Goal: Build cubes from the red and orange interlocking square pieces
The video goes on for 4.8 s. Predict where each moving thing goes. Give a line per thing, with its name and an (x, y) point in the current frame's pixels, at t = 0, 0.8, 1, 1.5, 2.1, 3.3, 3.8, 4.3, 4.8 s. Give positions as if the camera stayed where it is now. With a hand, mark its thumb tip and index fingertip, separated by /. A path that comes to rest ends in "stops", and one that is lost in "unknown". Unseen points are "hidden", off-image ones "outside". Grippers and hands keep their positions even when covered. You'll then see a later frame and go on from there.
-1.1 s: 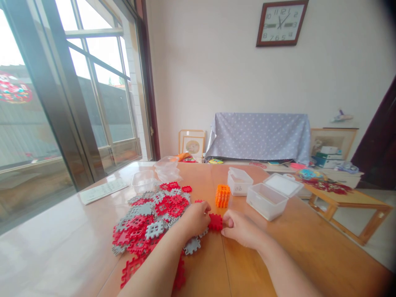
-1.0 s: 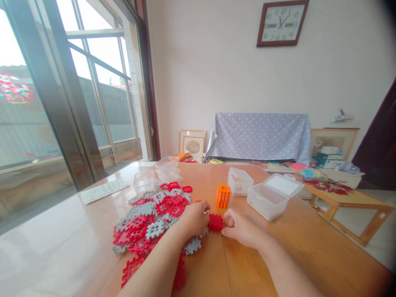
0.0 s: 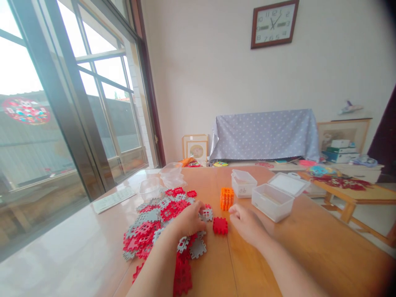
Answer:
left hand: (202, 225)/(205, 213) (182, 192)/(183, 188) (180, 186)/(180, 183) (199, 258)/(191, 226) (182, 215)/(182, 211) (180, 217)/(180, 210) (164, 204)/(168, 201) (171, 206)/(173, 202) (179, 220)/(181, 218)
right hand: (234, 218)/(231, 215) (232, 214)/(231, 218) (232, 214)/(231, 219) (230, 216)/(232, 222) (228, 217)/(229, 223) stops

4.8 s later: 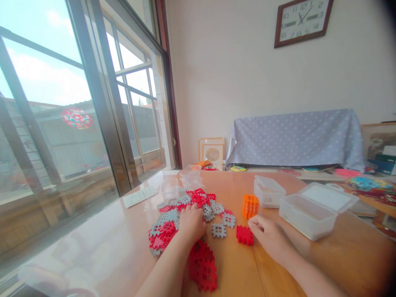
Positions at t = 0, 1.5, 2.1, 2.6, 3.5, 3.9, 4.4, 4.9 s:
red interlocking square piece: hidden (232, 221) (239, 223) (246, 224) (244, 230) stops
left hand: (201, 222)/(203, 221) (233, 223)/(230, 223) (234, 222)/(227, 216) (231, 227)/(229, 218) (235, 241)/(238, 227) (235, 242)/(240, 227) (236, 241)/(237, 222) (236, 239)/(237, 226)
right hand: (252, 225)/(253, 233) (241, 227)/(233, 220) (241, 236)/(239, 215) (252, 232)/(248, 216) (259, 236)/(262, 243) (259, 239)/(261, 245) stops

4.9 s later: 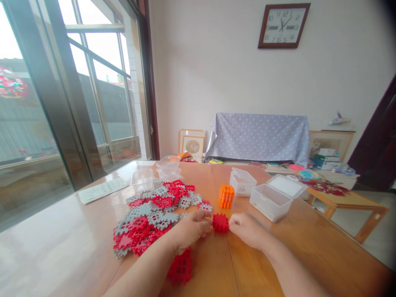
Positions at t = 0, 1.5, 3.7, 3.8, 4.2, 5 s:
red interlocking square piece: hidden hidden (175, 204) (183, 202) (202, 207) (211, 214)
left hand: (212, 229)/(214, 216) (150, 192)/(153, 193) (149, 187)/(152, 187) (151, 186)/(150, 184) (186, 194)/(189, 199) (206, 215)/(202, 207)
right hand: (234, 227)/(234, 232) (178, 193)/(183, 194) (179, 200)/(176, 197) (184, 201)/(182, 198) (208, 211)/(207, 210) (212, 223)/(207, 210)

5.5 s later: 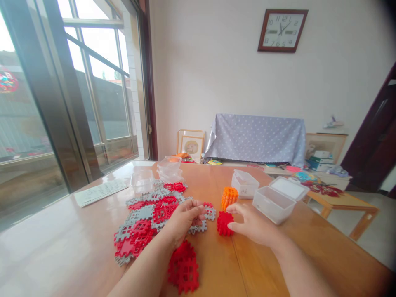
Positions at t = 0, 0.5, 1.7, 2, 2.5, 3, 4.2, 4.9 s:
red interlocking square piece: hidden hidden hidden (175, 190) (178, 197) (181, 206) (226, 218) (225, 220)
left hand: (205, 208)/(202, 208) (204, 207)/(202, 208) (159, 193)/(160, 194) (160, 193)/(161, 194) (165, 193)/(163, 191) (179, 198)/(177, 197) (196, 200)/(194, 203) (181, 192)/(181, 196)
right hand: (232, 225)/(227, 212) (230, 229)/(227, 217) (174, 194)/(173, 189) (177, 199)/(177, 196) (183, 201)/(178, 196) (182, 205)/(183, 190) (231, 225)/(222, 213) (230, 217)/(225, 210)

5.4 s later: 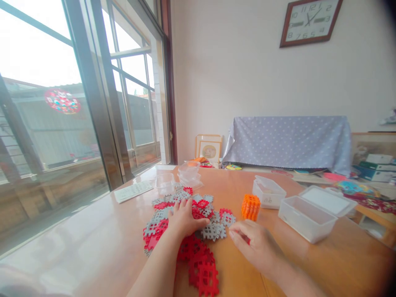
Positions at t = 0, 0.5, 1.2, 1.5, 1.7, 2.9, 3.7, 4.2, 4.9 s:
red window-pattern square piece: hidden hidden hidden hidden hidden (208, 279) (208, 279) outside outside
pile of red and grey square pieces: (184, 226) (186, 224) (187, 224) (187, 225) (187, 225) (187, 225) (187, 225) (189, 224) (192, 223)
left hand: (206, 220)/(194, 202) (198, 209)/(194, 202) (185, 186)/(192, 185) (184, 190)/(187, 191) (188, 197)/(184, 197) (186, 190)/(184, 188) (171, 189)/(173, 188) (192, 256)/(182, 224) (186, 207)/(184, 201)
right hand: (234, 234)/(232, 239) (234, 233)/(232, 238) (234, 234)/(231, 239) (233, 233)/(231, 238) (234, 233)/(231, 239) (255, 213)/(252, 218) (255, 216)/(255, 224) (252, 220)/(250, 226) outside/(214, 276)

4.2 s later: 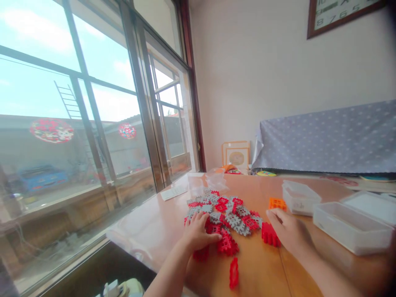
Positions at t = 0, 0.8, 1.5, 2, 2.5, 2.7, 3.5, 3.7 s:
red window-pattern square piece: (234, 273) (238, 274) (243, 261) hidden hidden hidden hidden hidden
left hand: (219, 239)/(210, 216) (213, 203)/(211, 199) (204, 204)/(204, 201) (193, 204)/(194, 201) unknown
right hand: (269, 215)/(270, 222) (246, 284)/(235, 253) (247, 275)/(246, 262) (245, 226)/(241, 221) (241, 236)/(234, 231) (243, 236)/(235, 231) (242, 238)/(235, 236) (242, 238)/(235, 237)

